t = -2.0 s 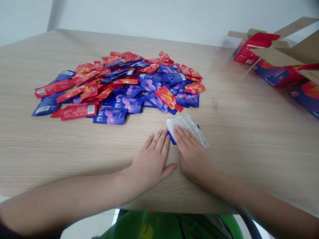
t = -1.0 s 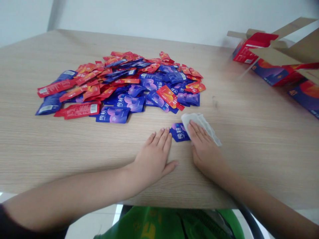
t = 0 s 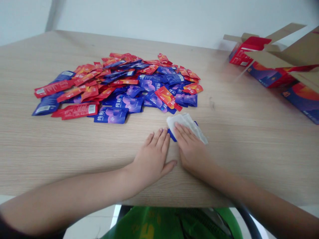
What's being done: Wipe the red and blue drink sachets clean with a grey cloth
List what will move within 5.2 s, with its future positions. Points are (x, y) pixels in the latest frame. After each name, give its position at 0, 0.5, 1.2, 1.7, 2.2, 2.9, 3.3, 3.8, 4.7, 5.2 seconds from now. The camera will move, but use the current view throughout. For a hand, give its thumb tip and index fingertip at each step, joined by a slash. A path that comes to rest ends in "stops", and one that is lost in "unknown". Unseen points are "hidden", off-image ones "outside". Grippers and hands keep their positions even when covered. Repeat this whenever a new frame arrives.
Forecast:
light grey cloth: (188, 127) (205, 128) (213, 128) (212, 128) (216, 126) (200, 129) (193, 130) (186, 130) (204, 131) (191, 130)
blue drink sachet: (173, 135) (183, 131) (186, 131) (187, 124) (193, 134) (184, 136) (179, 138) (200, 132) (187, 136) (203, 128)
left hand: (176, 162)/(170, 136) (175, 162)/(169, 137) (177, 143)/(171, 132) (177, 132)/(178, 125) (184, 147)/(182, 142) (174, 157)/(174, 140) (174, 156)/(175, 139) (176, 160)/(175, 141) (178, 165)/(178, 142) (179, 165)/(177, 141)
right hand: (181, 147)/(174, 129) (197, 141)/(193, 125) (208, 142)/(202, 125) (211, 141)/(206, 124) (221, 137)/(213, 126) (198, 144)/(189, 131) (189, 147)/(181, 131) (184, 151)/(173, 135) (202, 149)/(193, 131) (188, 154)/(177, 135)

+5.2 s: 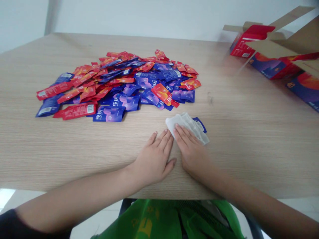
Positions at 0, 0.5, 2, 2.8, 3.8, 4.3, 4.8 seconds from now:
light grey cloth: (187, 126) (205, 126) (196, 121) (188, 125) (199, 127) (187, 128) (213, 111)
blue drink sachet: (199, 124) (185, 131) (184, 131) (200, 123) (182, 132) (197, 123) (187, 127)
left hand: (176, 160)/(174, 137) (176, 160)/(175, 137) (176, 161)/(175, 138) (176, 161)/(175, 138) (176, 161)/(175, 138) (176, 160)/(175, 138) (181, 137)/(175, 130)
right hand: (184, 149)/(173, 131) (201, 143)/(192, 126) (197, 138)/(185, 125) (188, 145)/(177, 129) (199, 148)/(188, 131) (188, 149)/(176, 133) (209, 123)/(203, 112)

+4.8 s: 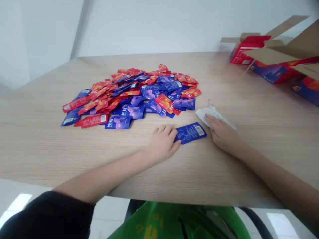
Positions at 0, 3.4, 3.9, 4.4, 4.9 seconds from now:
light grey cloth: (213, 117) (212, 112) (212, 112) (230, 108) (234, 108)
blue drink sachet: (190, 133) (178, 90) stops
red drink sachet: (163, 68) hidden (170, 63) (194, 76) (212, 143)
left hand: (182, 142)/(176, 136) (170, 69)/(168, 65) (171, 70)/(169, 67) (188, 83)/(193, 79) (221, 162)/(206, 154)
right hand: (211, 128)/(204, 118) (212, 127)/(202, 115) (212, 128)/(201, 115) (227, 117)/(220, 108) (227, 116)/(223, 107)

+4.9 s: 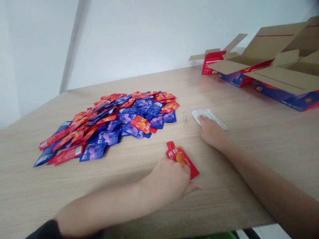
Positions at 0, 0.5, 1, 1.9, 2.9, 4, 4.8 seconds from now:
light grey cloth: (208, 118) (207, 117) (207, 117) (172, 145) (164, 155) (164, 152) (164, 152)
red drink sachet: (182, 161) (176, 153) (173, 153) (164, 162) (182, 151) stops
left hand: (194, 183)/(180, 175) (178, 166)/(173, 146) (165, 158)/(164, 140) (161, 170)/(163, 157) (160, 182)/(160, 176) (162, 180)/(159, 163) (162, 180)/(159, 162)
right hand: (203, 127)/(199, 118) (207, 127)/(199, 118) (208, 128)/(200, 117) (168, 165)/(162, 153) (159, 168)/(155, 149) stops

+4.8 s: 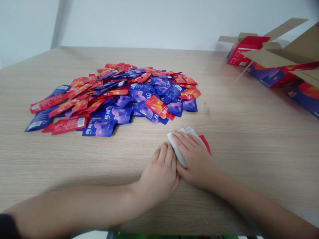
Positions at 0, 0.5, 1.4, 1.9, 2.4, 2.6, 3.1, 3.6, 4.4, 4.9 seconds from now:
light grey cloth: (184, 142) (184, 141) (184, 138) (184, 139) (191, 138) stops
red drink sachet: (204, 143) (204, 142) (203, 139) (203, 138) hidden hidden hidden hidden hidden (177, 146)
right hand: (176, 160)/(170, 137) (175, 161)/(168, 140) (175, 158)/(167, 139) (177, 157)/(170, 135) (182, 153)/(179, 131) (182, 153)/(178, 131) (180, 153)/(175, 136) (180, 153)/(173, 138) (180, 153)/(176, 132) (180, 153)/(173, 135)

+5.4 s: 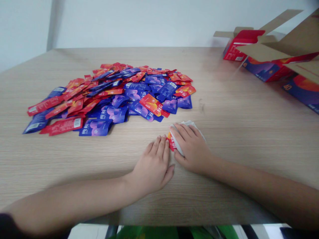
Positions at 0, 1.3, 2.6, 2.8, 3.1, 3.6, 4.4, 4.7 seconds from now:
red drink sachet: (172, 142) (170, 143) (198, 135) stops
right hand: (175, 149)/(170, 130) (170, 150)/(167, 130) stops

